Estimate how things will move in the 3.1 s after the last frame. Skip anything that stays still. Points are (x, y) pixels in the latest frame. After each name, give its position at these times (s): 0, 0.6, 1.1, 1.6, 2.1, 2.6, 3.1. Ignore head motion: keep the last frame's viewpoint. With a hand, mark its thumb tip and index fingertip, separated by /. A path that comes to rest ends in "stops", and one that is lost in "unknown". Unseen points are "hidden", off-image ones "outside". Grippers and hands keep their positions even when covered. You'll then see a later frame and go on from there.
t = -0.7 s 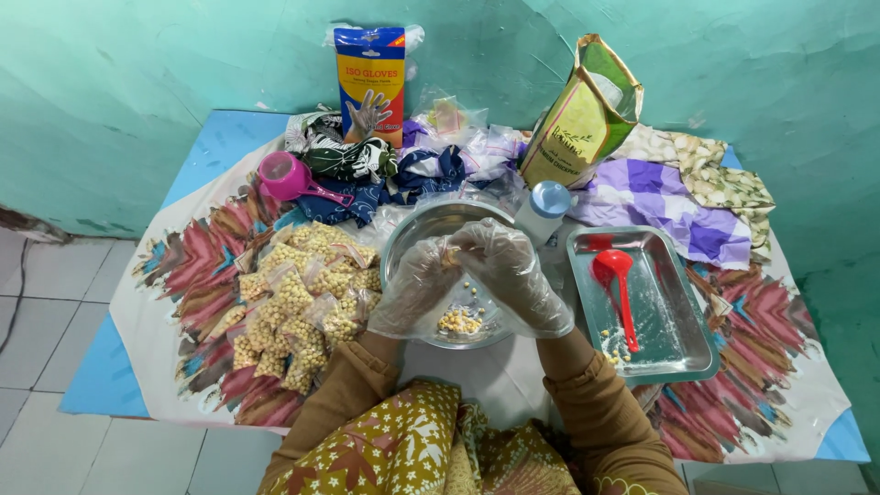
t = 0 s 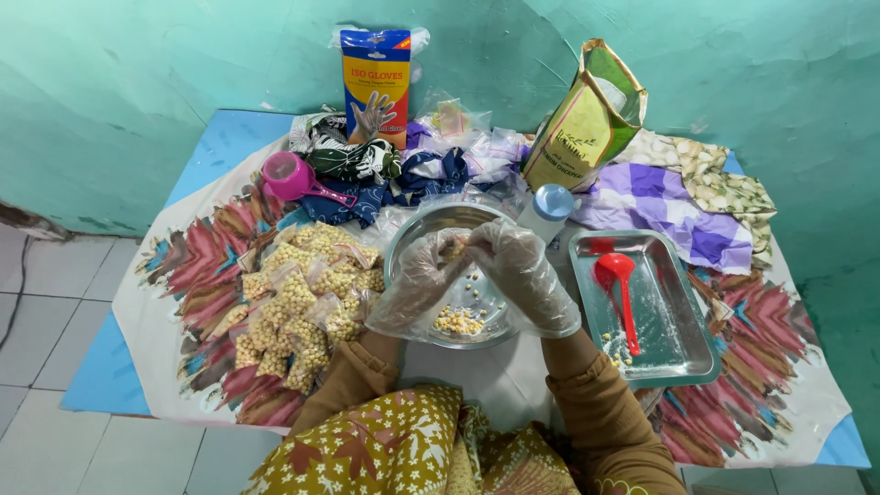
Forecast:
small clear plastic bag of yellow snack pellets: (458, 304) (456, 302) (455, 302) (456, 304) (449, 313) (429, 307) (331, 275)
left hand: (479, 257)/(470, 245) (471, 251)/(464, 235) (473, 244)/(473, 237) (458, 239)/(459, 242) (436, 262)/(442, 271) (411, 255)/(413, 260) (311, 245)/(316, 239)
right hand: (464, 253)/(466, 245) (465, 248)/(467, 239) (464, 249)/(460, 241) (456, 248)/(458, 243) (439, 265)/(446, 269) (412, 261)/(414, 268) (356, 230)/(356, 231)

